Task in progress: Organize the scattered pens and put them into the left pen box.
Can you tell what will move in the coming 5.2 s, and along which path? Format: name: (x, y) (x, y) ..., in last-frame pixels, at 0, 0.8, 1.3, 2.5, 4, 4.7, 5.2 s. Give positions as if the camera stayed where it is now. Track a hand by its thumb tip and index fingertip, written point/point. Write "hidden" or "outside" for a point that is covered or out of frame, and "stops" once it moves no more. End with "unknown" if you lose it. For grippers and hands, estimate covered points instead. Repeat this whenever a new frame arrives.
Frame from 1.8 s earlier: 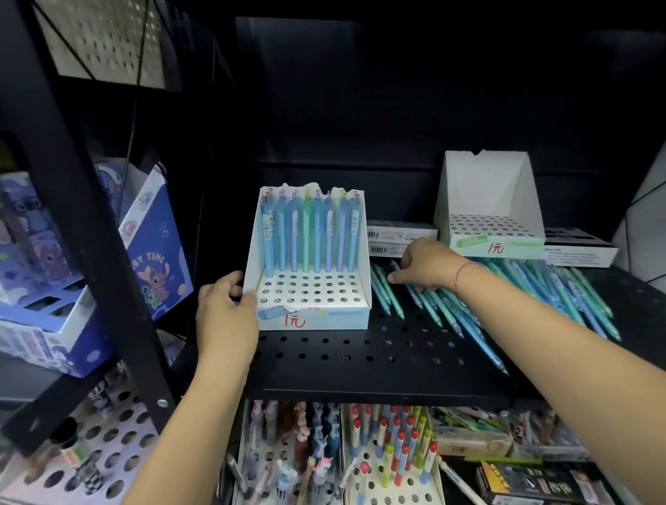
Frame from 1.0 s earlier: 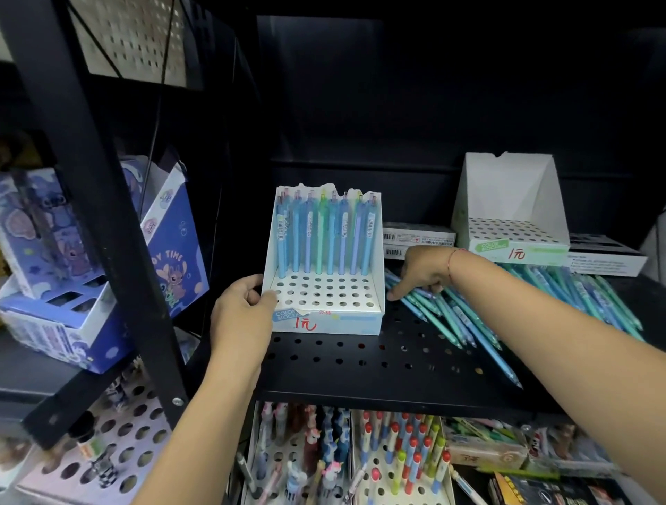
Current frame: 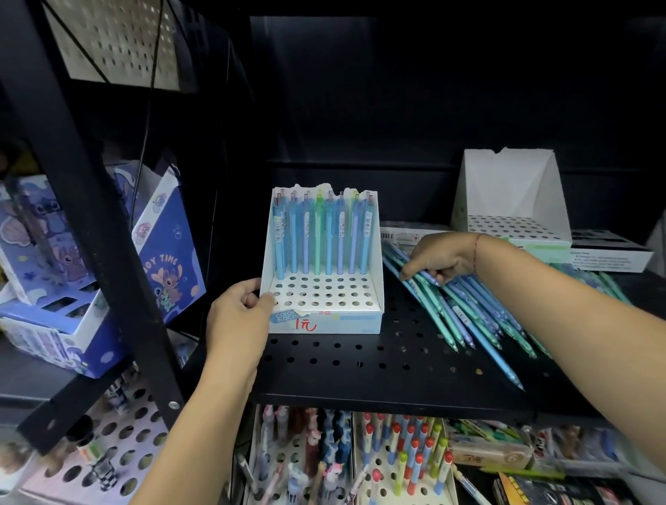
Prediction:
lavender pen: hidden (457, 206) (436, 272) (325, 199) (308, 231) stops
green pen: hidden hidden (422, 270) (276, 202) (335, 216) (321, 234) (320, 232)
green pen: hidden hidden hidden (266, 200) (266, 214) (279, 217) (306, 219)
green pen: (425, 297) (439, 226) (429, 272) (259, 204) (257, 221) (269, 224) (293, 229)
left hand: (266, 287)/(269, 273) (278, 286)/(284, 271) (284, 286)/(291, 273) (280, 248)/(300, 247) (275, 263)/(296, 258) (286, 266)/(307, 262) (301, 269)/(323, 288)
right hand: (401, 281)/(411, 275) (422, 229)/(426, 228) (403, 280)/(420, 290) (327, 175)/(333, 151) (342, 184)/(343, 176) (323, 207)/(313, 189) (313, 201)/(305, 197)

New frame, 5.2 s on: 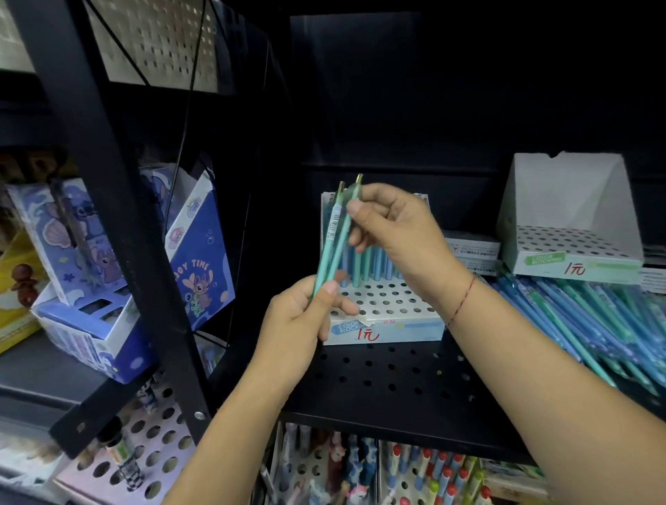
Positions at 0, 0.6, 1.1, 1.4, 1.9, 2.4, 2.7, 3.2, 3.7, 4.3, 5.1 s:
green pen: (344, 231) (378, 230) (370, 243) stops
green pen: (329, 239) (307, 235) (311, 235) (320, 236) (387, 213) (386, 237) (382, 244) (383, 253) stops
left hand: (333, 281)/(356, 302) (316, 274)/(334, 264) (318, 274)/(336, 264) (325, 275)/(348, 280) (348, 287)/(314, 238) (359, 302)/(320, 241) (357, 301)/(343, 250) (357, 298)/(320, 244) (368, 312)/(313, 245) (363, 308)/(301, 246) (362, 307)/(299, 245)
right hand: (349, 208)/(340, 203) (378, 200)/(380, 187) (369, 217)/(363, 200) (373, 208)/(366, 197) (401, 177)/(391, 174) (380, 204)/(386, 185) (378, 207)/(381, 205) (456, 207)/(465, 213) (507, 362)/(549, 368) (473, 310)/(499, 313) (412, 309)/(460, 308)

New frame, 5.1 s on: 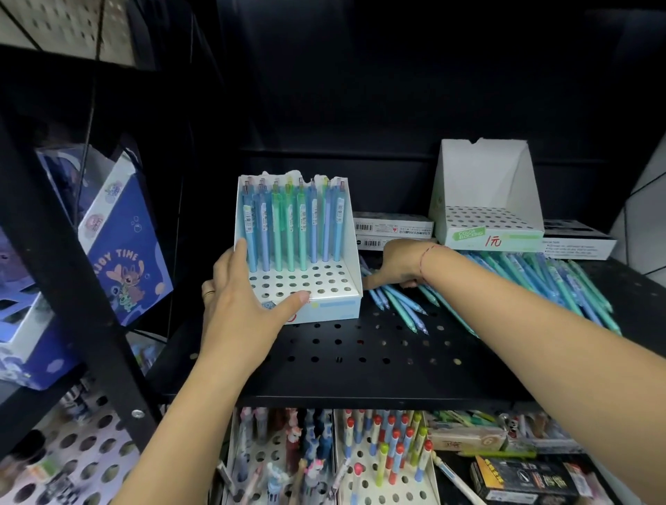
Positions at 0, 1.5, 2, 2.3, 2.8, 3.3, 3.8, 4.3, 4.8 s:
blue pen: hidden hidden hidden (424, 250) (407, 209) (334, 221) (349, 174) (341, 214) (334, 220)
lavender pen: hidden hidden hidden hidden hidden (321, 235) (284, 238) (299, 243) (299, 243)
blue pen: hidden hidden (411, 203) (398, 234) (380, 188) (300, 198) (260, 213) (269, 220) (261, 224)
lavender pen: (401, 302) (416, 299) (420, 224) (410, 248) (392, 213) (313, 211) (274, 222) stops
left hand: (307, 288)/(240, 231) (306, 288)/(241, 231) (314, 295)/(252, 220) (316, 291)/(260, 222) (334, 259)/(309, 213) (323, 246)/(336, 259) (287, 254)/(298, 268) (287, 261)/(305, 272) (284, 262)/(306, 273)
right hand: (357, 287)/(399, 283) (385, 298)/(400, 281) (402, 210)/(407, 212) (391, 245)/(396, 247) (367, 206)/(368, 212) (299, 211)/(305, 236) (337, 171)/(360, 101) (331, 210)/(337, 150) (326, 187)/(326, 161)

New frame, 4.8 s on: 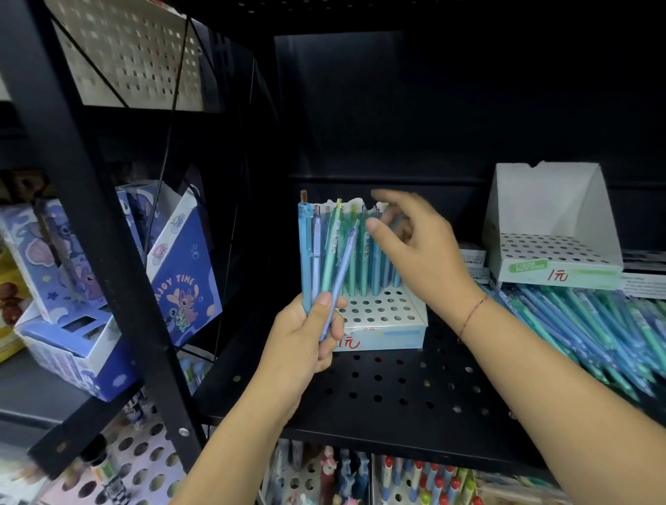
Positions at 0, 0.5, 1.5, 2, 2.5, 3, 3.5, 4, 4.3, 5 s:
lavender pen: (341, 273) (409, 220) (392, 255) stops
blue pen: (305, 253) (304, 251) (316, 256) (336, 260) (412, 234) (406, 244) (403, 251) (402, 263) stops
green pen: (332, 248) (326, 249) (337, 254) (351, 275) (323, 246) (320, 245) (319, 245) (351, 251) (379, 255) (408, 258)
lavender pen: (316, 255) (313, 256) (325, 259) (342, 272) (310, 255) (308, 255) (307, 255) (337, 260) (339, 260) (324, 259)
left hand: (326, 292)/(347, 303) (322, 294)/(342, 307) (331, 298)/(348, 313) (342, 307)/(359, 324) (321, 295)/(340, 307) (319, 294)/(338, 306) (317, 294)/(338, 304) (338, 300)/(360, 312) (339, 299)/(361, 303) (329, 295)/(353, 297)
right hand: (370, 218)/(371, 192) (419, 190)/(414, 189) (399, 217)/(391, 207) (339, 233)/(334, 232) (419, 202)/(425, 176) (408, 215)/(410, 187) (403, 218)/(402, 207) (371, 217)/(364, 210) (400, 200)/(391, 198) (410, 209)/(412, 204)

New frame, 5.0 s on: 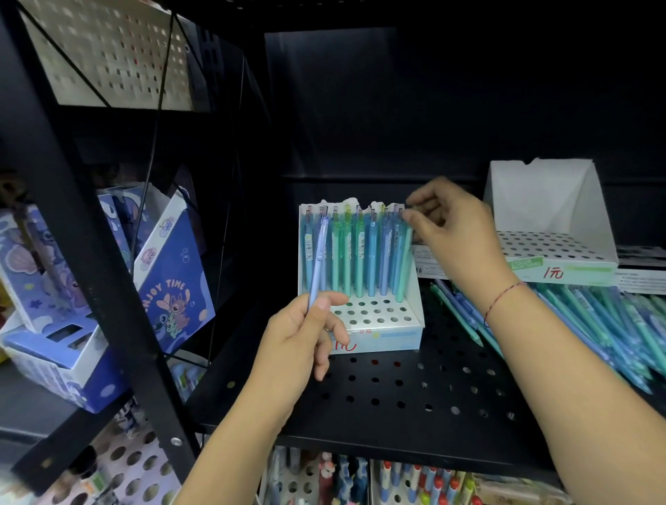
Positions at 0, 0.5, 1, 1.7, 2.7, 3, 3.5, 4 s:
lavender pen: (318, 260) (329, 263) (401, 235) (392, 259) (392, 268) stops
left hand: (324, 298)/(349, 299) (331, 299)/(357, 302) (311, 292)/(297, 267) (315, 309)/(299, 269) (312, 309)/(295, 273) stops
right hand: (406, 208)/(408, 203) (392, 205)/(390, 208) (414, 194)/(412, 181) (389, 217)/(394, 212) (495, 312)/(529, 300) (471, 326)/(481, 292) (497, 340)/(539, 347) (455, 301)/(504, 308)

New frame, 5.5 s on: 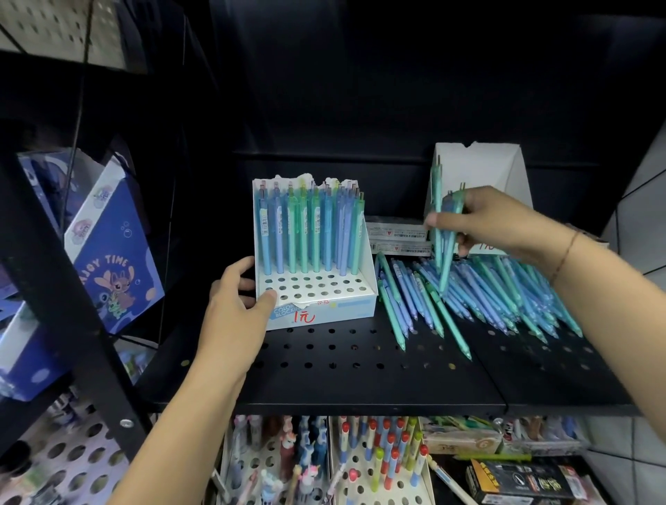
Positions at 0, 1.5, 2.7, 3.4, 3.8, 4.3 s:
green pen: (438, 213) (343, 202) (329, 252) stops
lavender pen: (446, 231) (262, 216) (299, 235) (322, 228) (319, 241) (317, 255)
green pen: (451, 239) (246, 225) (280, 238) (251, 231) (260, 234) (301, 226)
left hand: (269, 285)/(254, 252) (264, 256)/(285, 268) (284, 266)/(308, 274) (259, 261)/(285, 272) (268, 262)/(292, 275) (281, 265)/(290, 267)
right hand: (424, 217)/(430, 227) (337, 173)/(345, 141) (302, 215)/(296, 205) (321, 193)/(321, 167) (320, 200)/(316, 185) (310, 198)/(304, 196)

